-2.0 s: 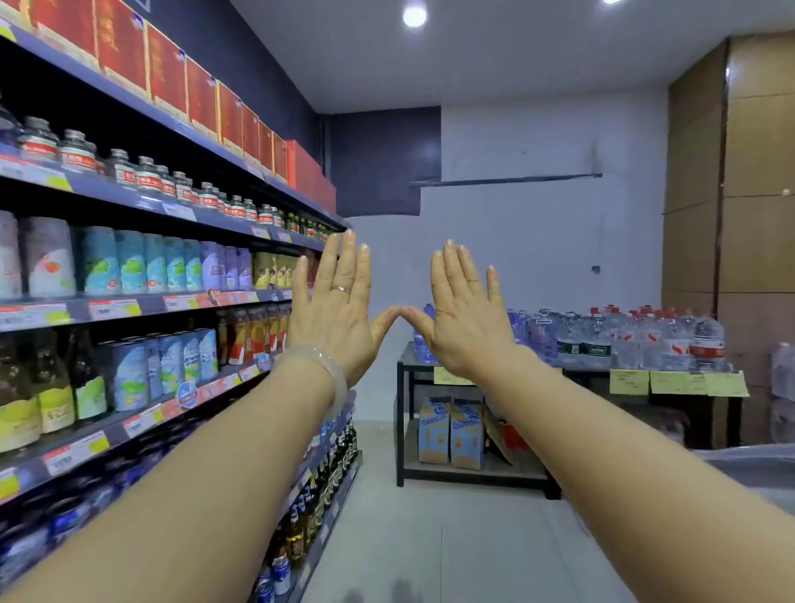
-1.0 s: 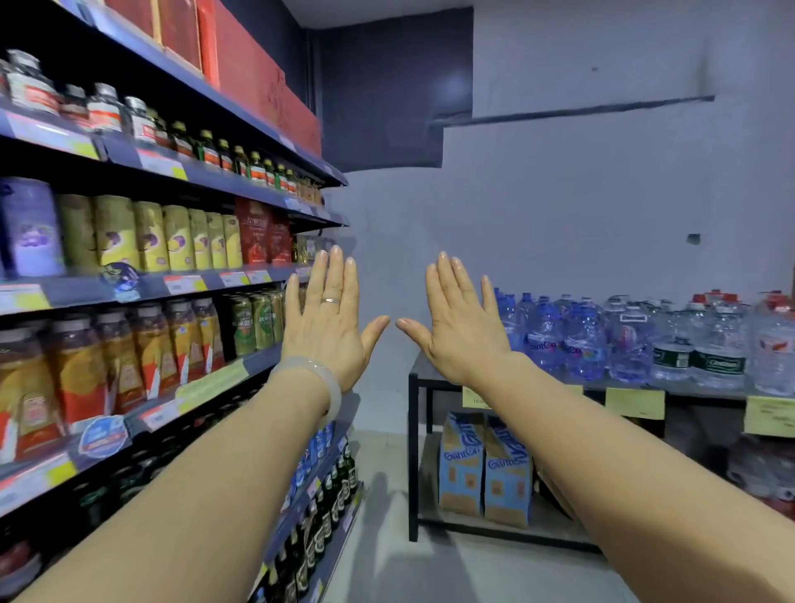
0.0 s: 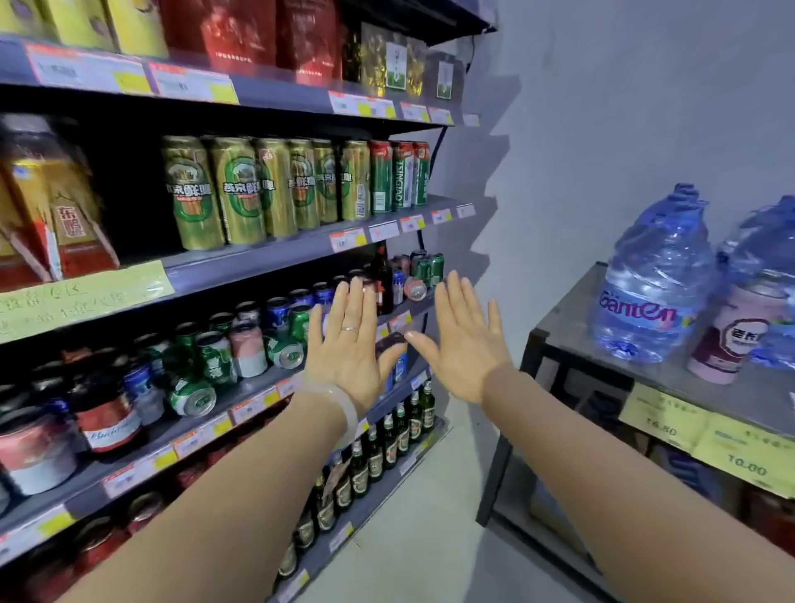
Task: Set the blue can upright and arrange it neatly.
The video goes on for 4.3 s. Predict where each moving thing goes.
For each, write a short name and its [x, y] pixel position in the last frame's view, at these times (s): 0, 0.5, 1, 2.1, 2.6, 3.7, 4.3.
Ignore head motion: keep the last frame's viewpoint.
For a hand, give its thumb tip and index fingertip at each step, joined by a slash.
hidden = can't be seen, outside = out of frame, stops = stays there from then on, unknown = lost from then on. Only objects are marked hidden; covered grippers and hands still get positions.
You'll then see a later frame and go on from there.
blue and white can: hidden hidden [349, 303] [337, 320] [338, 323] [325, 315] [344, 307]
left hand: [410, 339]/[367, 279] [387, 304]/[360, 276] [363, 319]/[332, 301] [343, 340]/[336, 310] [345, 349]/[334, 324] [321, 316]/[313, 298] [349, 328]/[334, 301]
right hand: [409, 327]/[440, 277] [389, 300]/[403, 272] [368, 314]/[375, 292] [353, 340]/[344, 312] [351, 335]/[343, 313] [333, 303]/[321, 295] [352, 308]/[340, 291]

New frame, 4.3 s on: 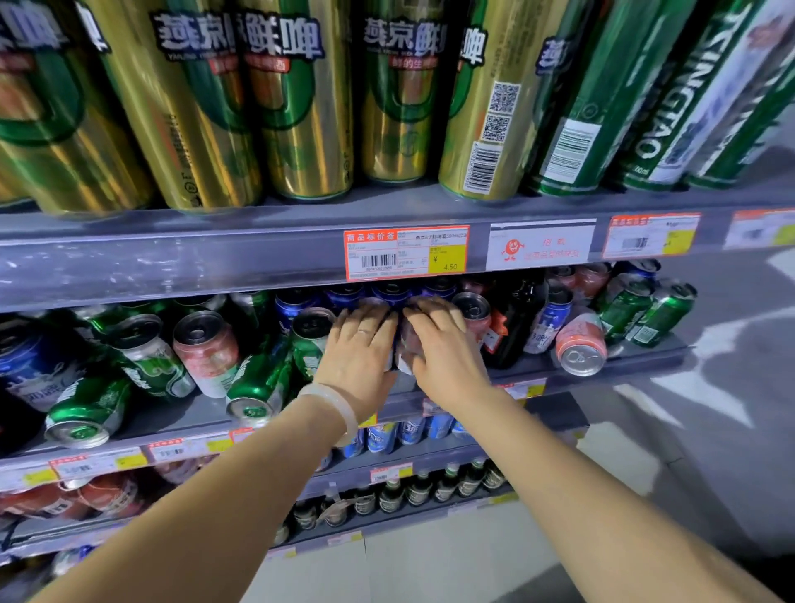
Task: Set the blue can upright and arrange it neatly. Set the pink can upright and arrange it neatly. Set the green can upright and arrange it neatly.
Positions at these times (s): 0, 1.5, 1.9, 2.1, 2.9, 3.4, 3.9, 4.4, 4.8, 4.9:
blue and white can: [404, 342] [374, 336] stops
pink and white can: [580, 344] [591, 323] [588, 314] [586, 314] [580, 319] stops
green can: [258, 387] [258, 387] [258, 387] [258, 387] [258, 387] [258, 387] [274, 379] [266, 362] [271, 351] [272, 348]
left hand: [385, 394]/[386, 328] [594, 352]/[587, 322] [584, 319]/[601, 277] [572, 325]/[600, 278] [503, 411]/[506, 365] [306, 461]/[283, 401] [257, 425]/[241, 356] [265, 388]/[237, 356] [260, 356]/[248, 311] [255, 346]/[251, 306]
right hand: [411, 357]/[407, 314] [604, 345]/[611, 308] [617, 327]/[610, 291] [624, 324]/[606, 291] [533, 379]/[516, 342] [357, 405]/[334, 366] [288, 426]/[273, 366] [275, 378]/[274, 331] [271, 352]/[266, 327] [272, 338]/[269, 313]

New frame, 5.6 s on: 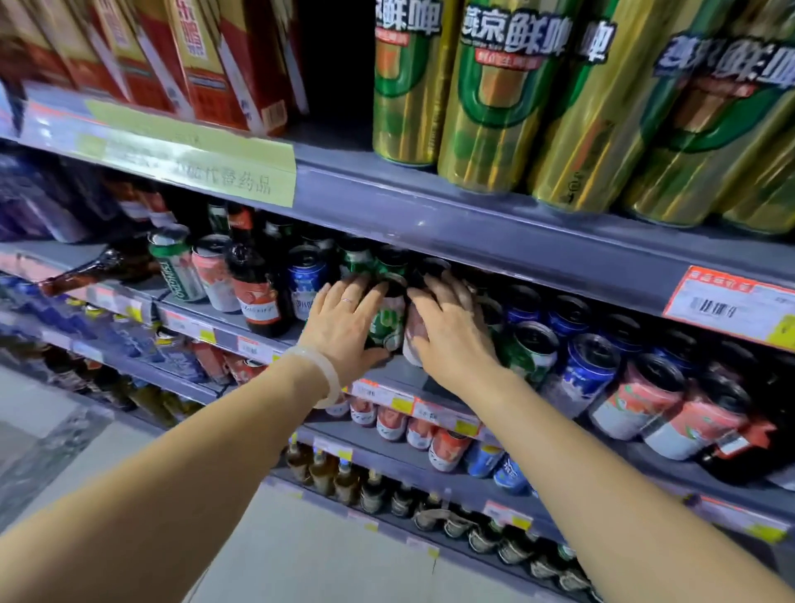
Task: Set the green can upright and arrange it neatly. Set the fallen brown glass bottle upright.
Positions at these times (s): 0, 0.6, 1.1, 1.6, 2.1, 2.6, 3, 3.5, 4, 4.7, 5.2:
green can: [332, 328] [332, 328] [331, 322] [341, 295] [352, 298] stops
left hand: [391, 341]/[382, 271] [310, 370]/[316, 306] [318, 334]/[323, 292] [318, 301]/[334, 272] [325, 313]/[337, 257] [338, 323]/[340, 264] [276, 348]/[276, 290] [211, 372]/[199, 313] [183, 354]/[174, 297] [84, 294]/[85, 245] [75, 276]/[96, 251]
right hand: [414, 326]/[406, 281] [345, 371]/[351, 314] [330, 342]/[352, 303] [347, 304]/[352, 276] [353, 325]/[357, 259] [350, 328]/[363, 260] [301, 358]/[299, 287] [249, 387]/[239, 315] [212, 366]/[205, 301] [106, 297]/[112, 247] [124, 283]/[114, 227]

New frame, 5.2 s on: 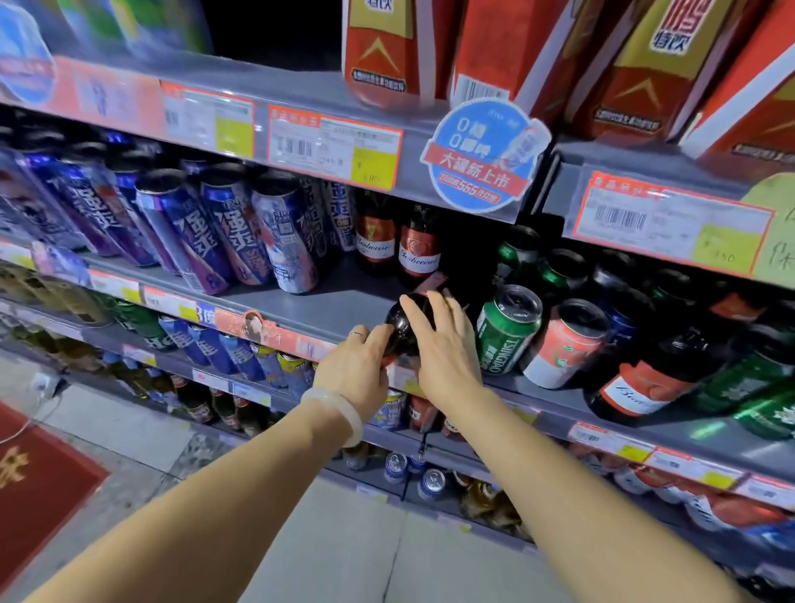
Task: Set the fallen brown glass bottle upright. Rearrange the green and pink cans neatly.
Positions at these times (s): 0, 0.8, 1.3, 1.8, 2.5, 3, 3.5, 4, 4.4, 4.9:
brown glass bottle: [412, 317] [403, 291] [412, 280] [413, 283] [426, 271] stops
pink and white can: [565, 344] [565, 344] [565, 344] [565, 344] [565, 344] [565, 344] [565, 344] [565, 343] [547, 339] [543, 347]
left hand: [376, 356]/[387, 318] [394, 300]/[372, 271] [422, 268]/[401, 236] [421, 282]/[401, 236] [437, 264]/[414, 219] [435, 305]/[414, 277] [547, 383]/[525, 325] [525, 361]/[498, 296] [521, 340]/[501, 284] [517, 340]/[501, 277]
right hand: [421, 357]/[408, 286] [397, 323]/[415, 257] [399, 287]/[428, 248] [401, 309]/[443, 250] [423, 301]/[459, 258] [457, 340]/[456, 294] [556, 401]/[562, 364] [570, 382]/[607, 321] [546, 355]/[579, 293] [547, 365]/[574, 302]

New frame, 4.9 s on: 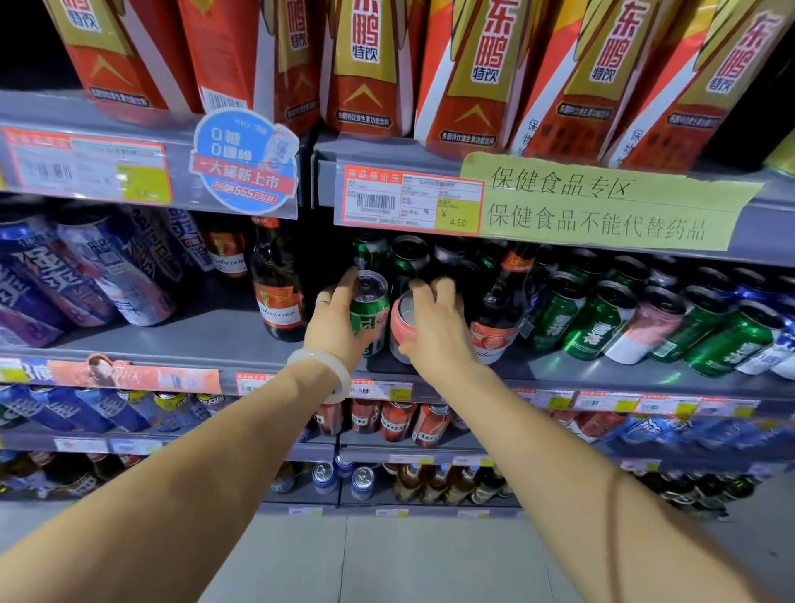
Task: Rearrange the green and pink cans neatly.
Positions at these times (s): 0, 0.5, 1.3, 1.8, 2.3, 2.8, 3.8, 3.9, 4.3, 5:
pink and white can: [405, 326] [476, 372] [724, 371] [738, 352] [771, 355] outside outside outside outside outside
pink and white can: [643, 324] [643, 324] [643, 324] [650, 324] [658, 326] [781, 371] outside outside outside outside
left hand: [375, 324]/[351, 269] [420, 356]/[419, 329] [669, 345]/[642, 307] [675, 323]/[655, 273] [680, 324]/[656, 289] outside/[791, 326] outside outside outside outside
right hand: [402, 341]/[414, 280] [461, 397]/[484, 331] [694, 383]/[710, 328] [701, 358]/[716, 307] [716, 370]/[738, 324] outside outside outside outside outside

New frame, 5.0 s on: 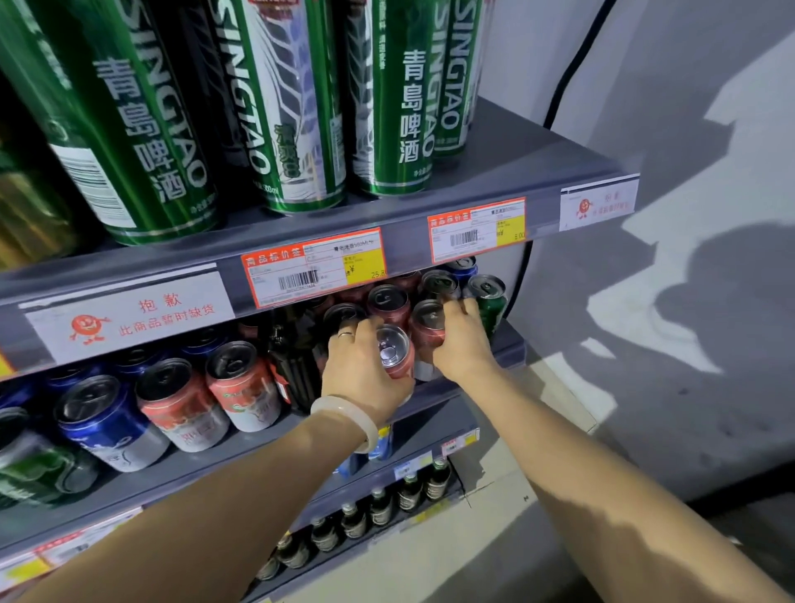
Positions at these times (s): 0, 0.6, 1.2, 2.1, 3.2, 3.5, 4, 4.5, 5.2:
pink and white can: [393, 354] [397, 339] [400, 340] [502, 299] [468, 339] stops
green can: [486, 302] [480, 309] [495, 321] [567, 374] [448, 354] [410, 355] [391, 355] [393, 353] [393, 346]
left hand: [411, 367]/[379, 319] [415, 349]/[380, 314] [422, 357]/[379, 307] [517, 315]/[488, 273] [455, 382]/[440, 316] [430, 376]/[400, 317] [411, 376]/[374, 322] [414, 373]/[370, 319] [418, 362]/[372, 319]
right hand: [440, 349]/[443, 304] [467, 325]/[496, 269] [481, 329]/[505, 287] [555, 386]/[572, 348] [433, 376]/[450, 322] [425, 327]/[432, 310] [418, 291]/[439, 273] [421, 285]/[449, 266] [420, 284]/[451, 258]

